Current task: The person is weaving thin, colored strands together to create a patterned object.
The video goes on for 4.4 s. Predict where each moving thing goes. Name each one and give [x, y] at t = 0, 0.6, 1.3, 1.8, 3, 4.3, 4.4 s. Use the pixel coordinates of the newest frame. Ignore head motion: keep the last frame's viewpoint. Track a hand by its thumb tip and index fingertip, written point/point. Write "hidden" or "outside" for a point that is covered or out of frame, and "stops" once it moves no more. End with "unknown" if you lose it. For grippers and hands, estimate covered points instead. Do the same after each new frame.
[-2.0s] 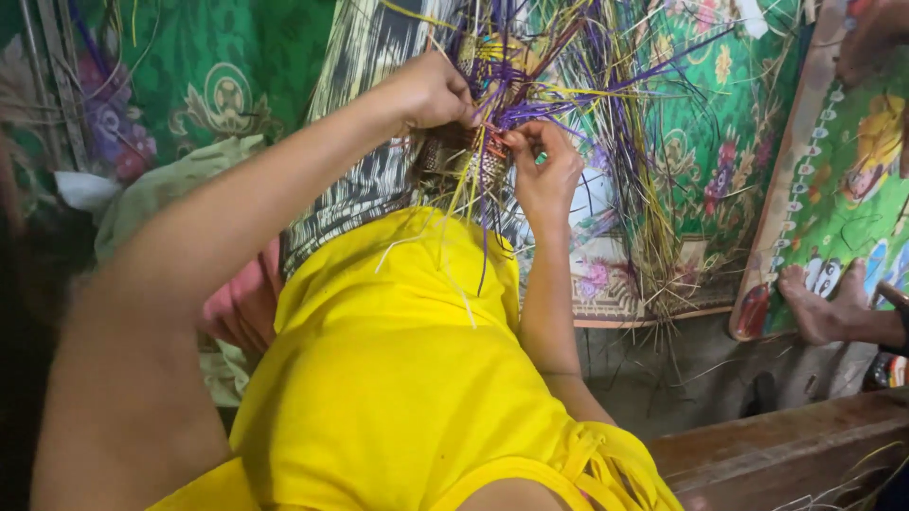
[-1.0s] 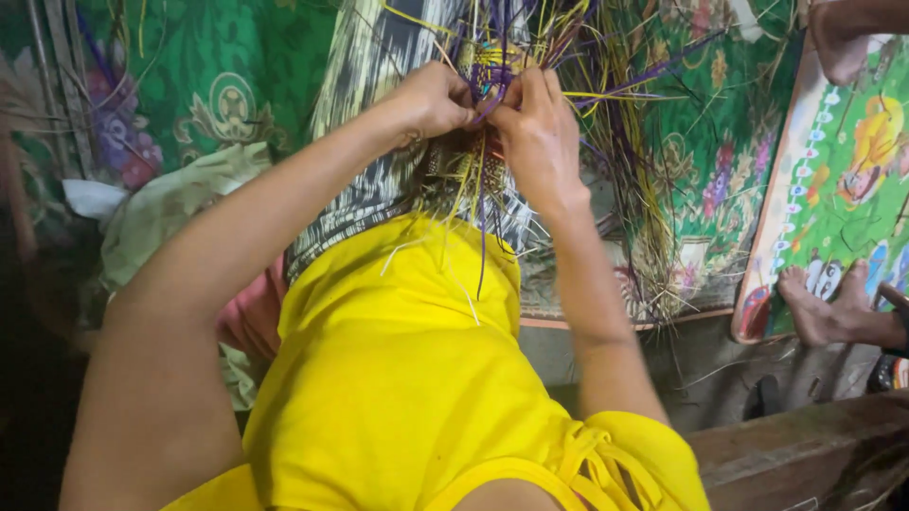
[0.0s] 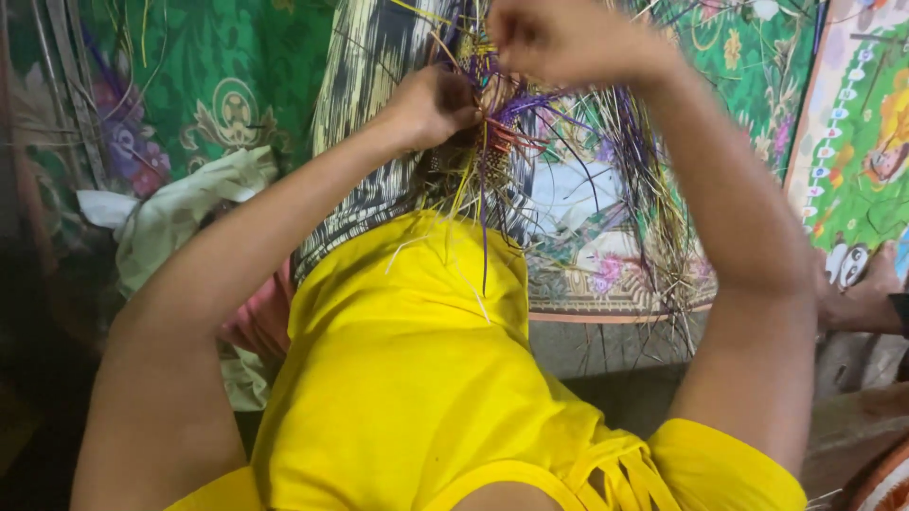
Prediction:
left hand: [482, 116]/[468, 125] [474, 115]/[463, 121] [475, 113]/[460, 118] [473, 113]/[466, 119] [467, 111]/[466, 117] [462, 116]/[456, 115] [468, 116]/[456, 104]

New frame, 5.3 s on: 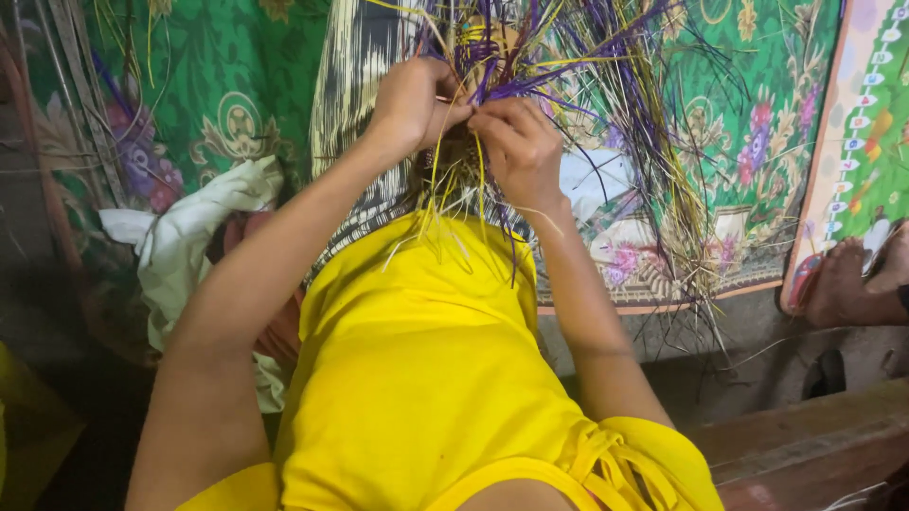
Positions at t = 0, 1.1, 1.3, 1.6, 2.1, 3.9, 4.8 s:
left hand: [465, 113]/[454, 111] [445, 111]/[453, 59] [446, 114]/[447, 71] [443, 117]/[453, 94] [445, 118]/[457, 108] [451, 115]/[452, 115] [456, 106]/[452, 105]
right hand: [483, 113]/[479, 116] [498, 49]/[505, 41] [550, 12]/outside [478, 109]/[480, 86] [466, 120]/[475, 116] [630, 11]/outside [521, 119]/[525, 127]

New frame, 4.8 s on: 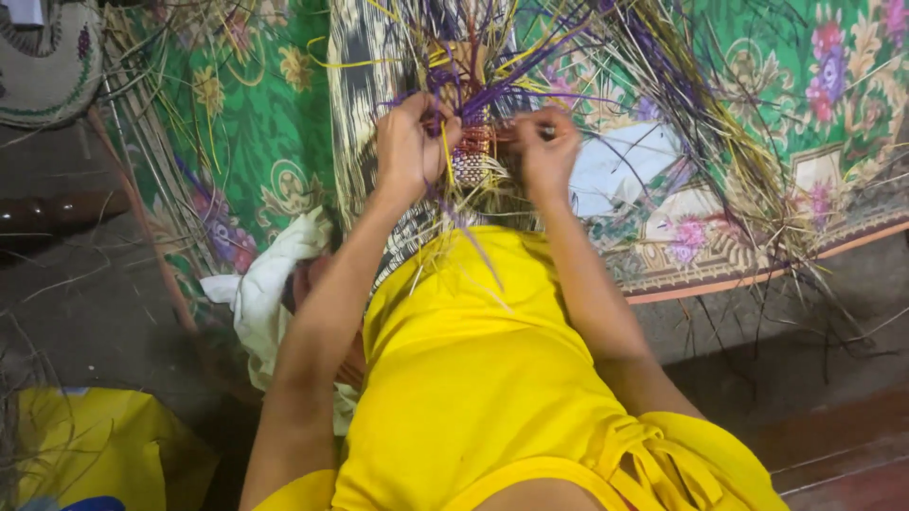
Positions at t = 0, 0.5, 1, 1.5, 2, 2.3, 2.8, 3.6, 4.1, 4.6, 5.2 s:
woven piece with purple and yellow strands: [467, 125] [456, 119] [460, 119] [458, 118] [449, 118] [446, 122] [447, 118] [443, 117] [438, 122] [446, 118] [452, 117]
left hand: [451, 123]/[447, 123] [451, 122]/[410, 97] [449, 125]/[395, 106] [459, 116]/[405, 96] [416, 125]/[421, 119] [423, 142]/[424, 127] [434, 128]/[423, 123] [433, 138]/[418, 124] [424, 146]/[413, 148] [442, 116]/[429, 126] [456, 121]/[447, 126]
right hand: [522, 118]/[526, 125] [460, 136]/[457, 86] [432, 23]/[417, 11] unknown

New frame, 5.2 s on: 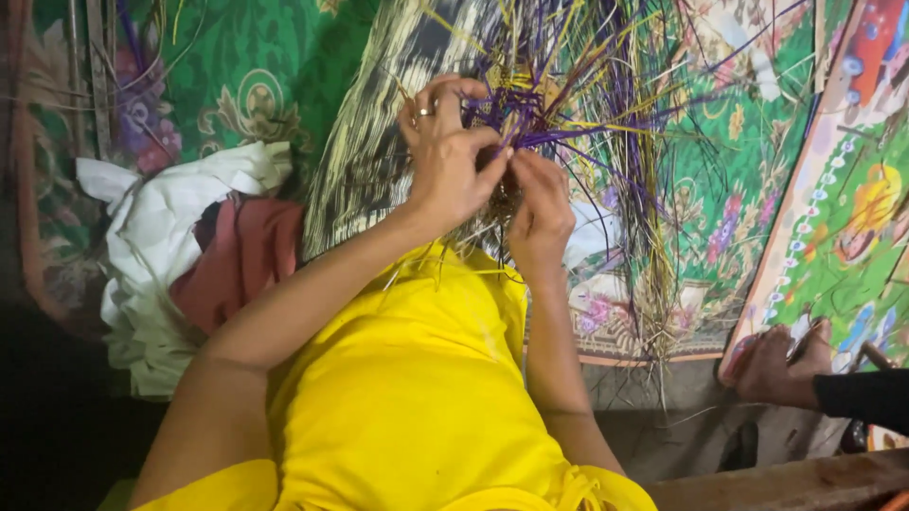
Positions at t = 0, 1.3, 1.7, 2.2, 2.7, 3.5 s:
right hand: [535, 185]/[517, 159] [542, 152]/[547, 159] [529, 155]/[531, 153] [524, 144]/[525, 149] [513, 118]/[520, 126] [519, 151]/[530, 136]

